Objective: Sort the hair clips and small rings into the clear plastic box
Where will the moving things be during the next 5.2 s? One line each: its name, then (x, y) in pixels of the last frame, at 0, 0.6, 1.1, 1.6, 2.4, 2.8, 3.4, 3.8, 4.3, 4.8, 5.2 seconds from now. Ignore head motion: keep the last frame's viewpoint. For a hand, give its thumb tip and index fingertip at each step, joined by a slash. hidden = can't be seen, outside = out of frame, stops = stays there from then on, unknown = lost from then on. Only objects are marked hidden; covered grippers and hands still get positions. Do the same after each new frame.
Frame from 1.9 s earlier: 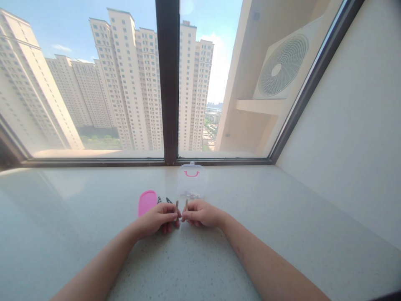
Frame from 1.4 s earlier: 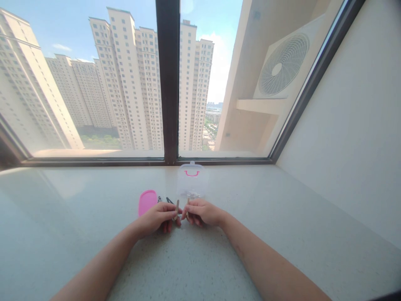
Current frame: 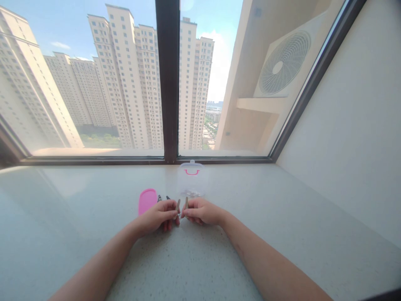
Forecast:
right hand: (184, 213)/(183, 218) (184, 213)/(183, 218) (185, 211)/(184, 220) (184, 214)/(186, 223) (187, 212)/(185, 219) (188, 212)/(186, 220) (188, 214)/(185, 219) (186, 223)/(183, 218) (184, 218)/(183, 215) (185, 221)/(184, 216) (185, 222)/(184, 218)

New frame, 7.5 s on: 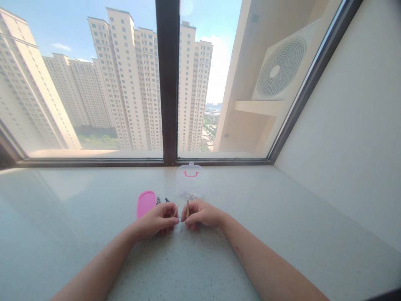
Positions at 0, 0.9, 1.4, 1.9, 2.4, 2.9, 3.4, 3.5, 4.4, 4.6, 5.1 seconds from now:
left hand: (182, 220)/(176, 220) (182, 218)/(174, 221) (180, 214)/(174, 220) (181, 215)/(174, 220) (181, 217)/(173, 220) (181, 217)/(173, 221) (181, 217)/(174, 221) (182, 218)/(173, 221) (182, 218)/(173, 221) (182, 219)/(173, 221) (177, 205)/(176, 221)
right hand: (186, 225)/(183, 220) (183, 221)/(185, 220) (188, 221)/(182, 218) (183, 224)/(184, 222) (184, 226)/(193, 223) (185, 220)/(188, 229) (183, 222)/(181, 225) (183, 223)/(182, 224) (191, 220)/(181, 223) (187, 219)/(184, 222) (183, 210)/(187, 222)

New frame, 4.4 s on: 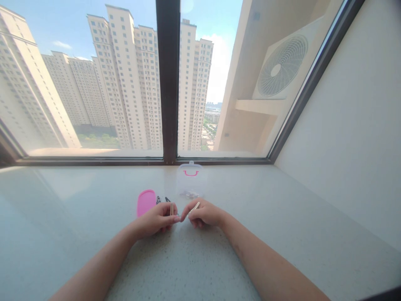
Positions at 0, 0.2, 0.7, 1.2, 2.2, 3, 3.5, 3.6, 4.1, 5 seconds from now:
beige hair clip: (195, 208) (193, 208) (185, 205) (187, 207) (187, 208) (183, 210) (182, 209) (182, 209) (182, 209) (188, 217)
left hand: (182, 217)/(173, 220) (182, 217)/(173, 220) (177, 204)/(176, 219) (178, 209)/(180, 218) (181, 216)/(177, 219) (181, 221)/(178, 221) (181, 222)/(178, 221) (181, 221)/(178, 221) (182, 217)/(180, 220) (181, 223)/(178, 224)
right hand: (191, 219)/(181, 221) (187, 218)/(184, 221) (183, 209)/(187, 221) (186, 203)/(187, 219) (188, 209)/(184, 221) (182, 210)/(183, 215) (182, 213)/(187, 215) (182, 213)/(187, 216) (182, 216)/(186, 216) (184, 229)/(185, 219)

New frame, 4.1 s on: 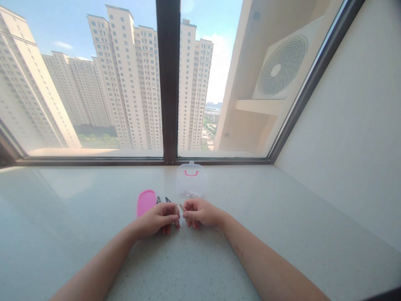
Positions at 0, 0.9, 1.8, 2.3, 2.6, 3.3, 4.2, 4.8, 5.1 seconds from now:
beige hair clip: (177, 211) (177, 213) (177, 214) (178, 210) (179, 202) (184, 208) (197, 183) (197, 186) (195, 186)
beige hair clip: (182, 209) (188, 217) (182, 214) (181, 209) (181, 202) (185, 208) (197, 183) (197, 186) (195, 186)
left hand: (182, 217)/(180, 220) (181, 223)/(179, 224) (181, 223)/(180, 224) (184, 219)/(181, 223) (183, 209)/(181, 215) (184, 210)/(185, 211) (165, 195)/(165, 191) (160, 200)/(162, 196) (164, 209)/(165, 199)
right hand: (182, 216)/(186, 216) (185, 229)/(185, 219) (182, 224)/(185, 222) (180, 222)/(185, 216) (178, 213)/(182, 203) (176, 220)/(181, 211) (202, 184)/(201, 183) (200, 186)/(199, 183) (199, 186)/(197, 185)

